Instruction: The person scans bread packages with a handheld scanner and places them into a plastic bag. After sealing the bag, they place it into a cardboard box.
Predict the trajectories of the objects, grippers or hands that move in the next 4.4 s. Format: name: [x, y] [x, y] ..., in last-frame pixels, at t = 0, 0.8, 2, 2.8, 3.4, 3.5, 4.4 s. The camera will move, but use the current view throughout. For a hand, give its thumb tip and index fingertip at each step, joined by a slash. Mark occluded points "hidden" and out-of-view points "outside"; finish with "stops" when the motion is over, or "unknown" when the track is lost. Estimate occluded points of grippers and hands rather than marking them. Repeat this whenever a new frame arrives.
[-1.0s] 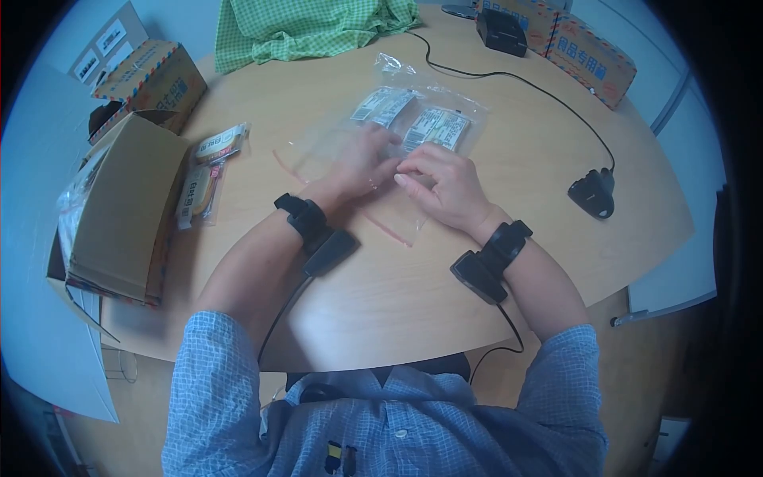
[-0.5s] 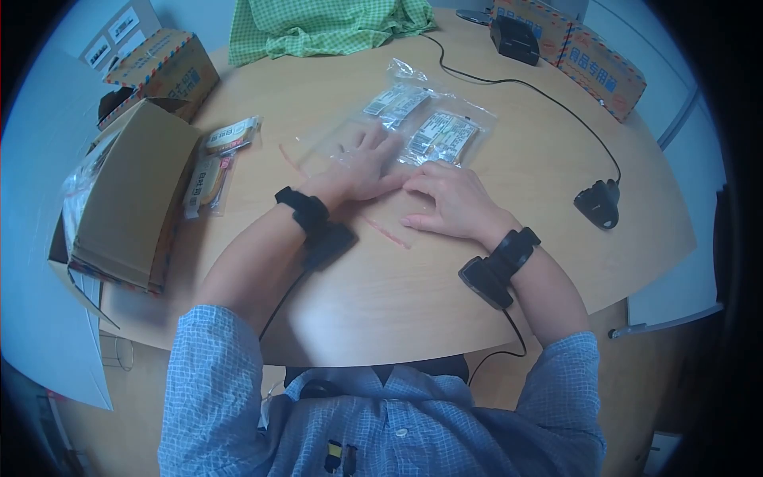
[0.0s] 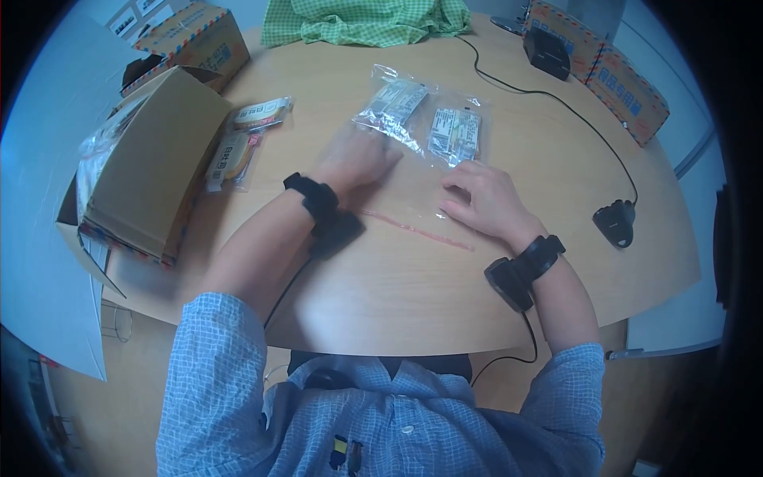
clear plastic zip bag: [415, 161] [391, 155] [404, 152] [406, 151] [408, 146] [404, 153] [408, 153]
bunch of wrapped bread packages: [232, 160] [236, 151] [389, 233] [449, 132] [459, 123] stops
wrapped bread package: [261, 114] [261, 114] [261, 114] [261, 114] [261, 114] [261, 114] [285, 190]
left hand: [394, 151]/[377, 124] [243, 171]/[236, 165] [348, 206]/[364, 212] [425, 164]/[412, 134] [411, 224]/[420, 195] [357, 188]/[365, 175] [247, 187]/[265, 186]
right hand: [447, 204]/[452, 189] [438, 215]/[448, 194] [456, 173]/[451, 170] [448, 182]/[441, 176] [454, 180]/[449, 174] [455, 180]/[450, 176] [451, 172]/[451, 169]

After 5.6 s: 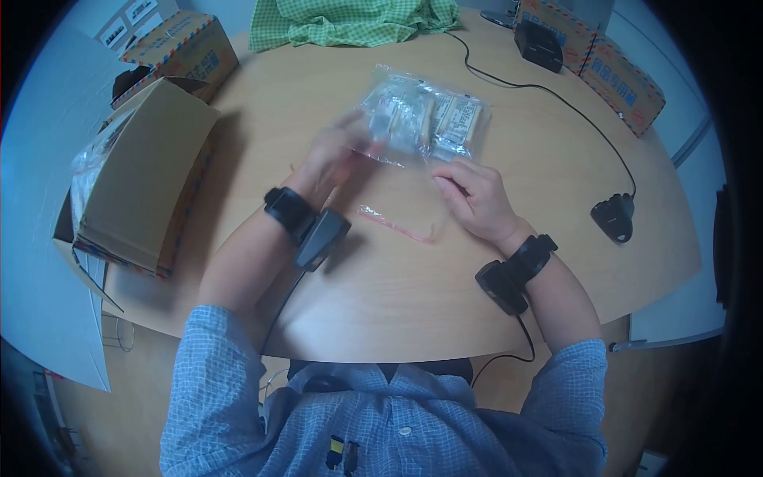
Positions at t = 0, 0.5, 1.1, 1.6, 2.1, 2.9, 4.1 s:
clear plastic zip bag: [399, 153] [402, 152] [413, 181] [403, 202] [386, 218] [364, 197] [102, 48]
bunch of wrapped bread packages: [457, 124] [457, 124] [458, 140] [435, 141] [428, 147] [410, 185] hidden
wrapped bread package: [399, 119] [395, 94] [397, 116] [363, 139] [350, 154] [330, 199] hidden
left hand: [370, 129]/[363, 111] [417, 155]/[418, 145] [350, 177]/[331, 145] [318, 253]/[332, 229] [323, 242]/[358, 223] [303, 180]/[276, 119] [71, 225]/[69, 210]
right hand: [440, 181]/[438, 178] [444, 183]/[443, 179] [461, 193]/[470, 199] [488, 181]/[480, 173] [486, 221]/[463, 198] [440, 169]/[450, 190] [463, 152]/[459, 147]

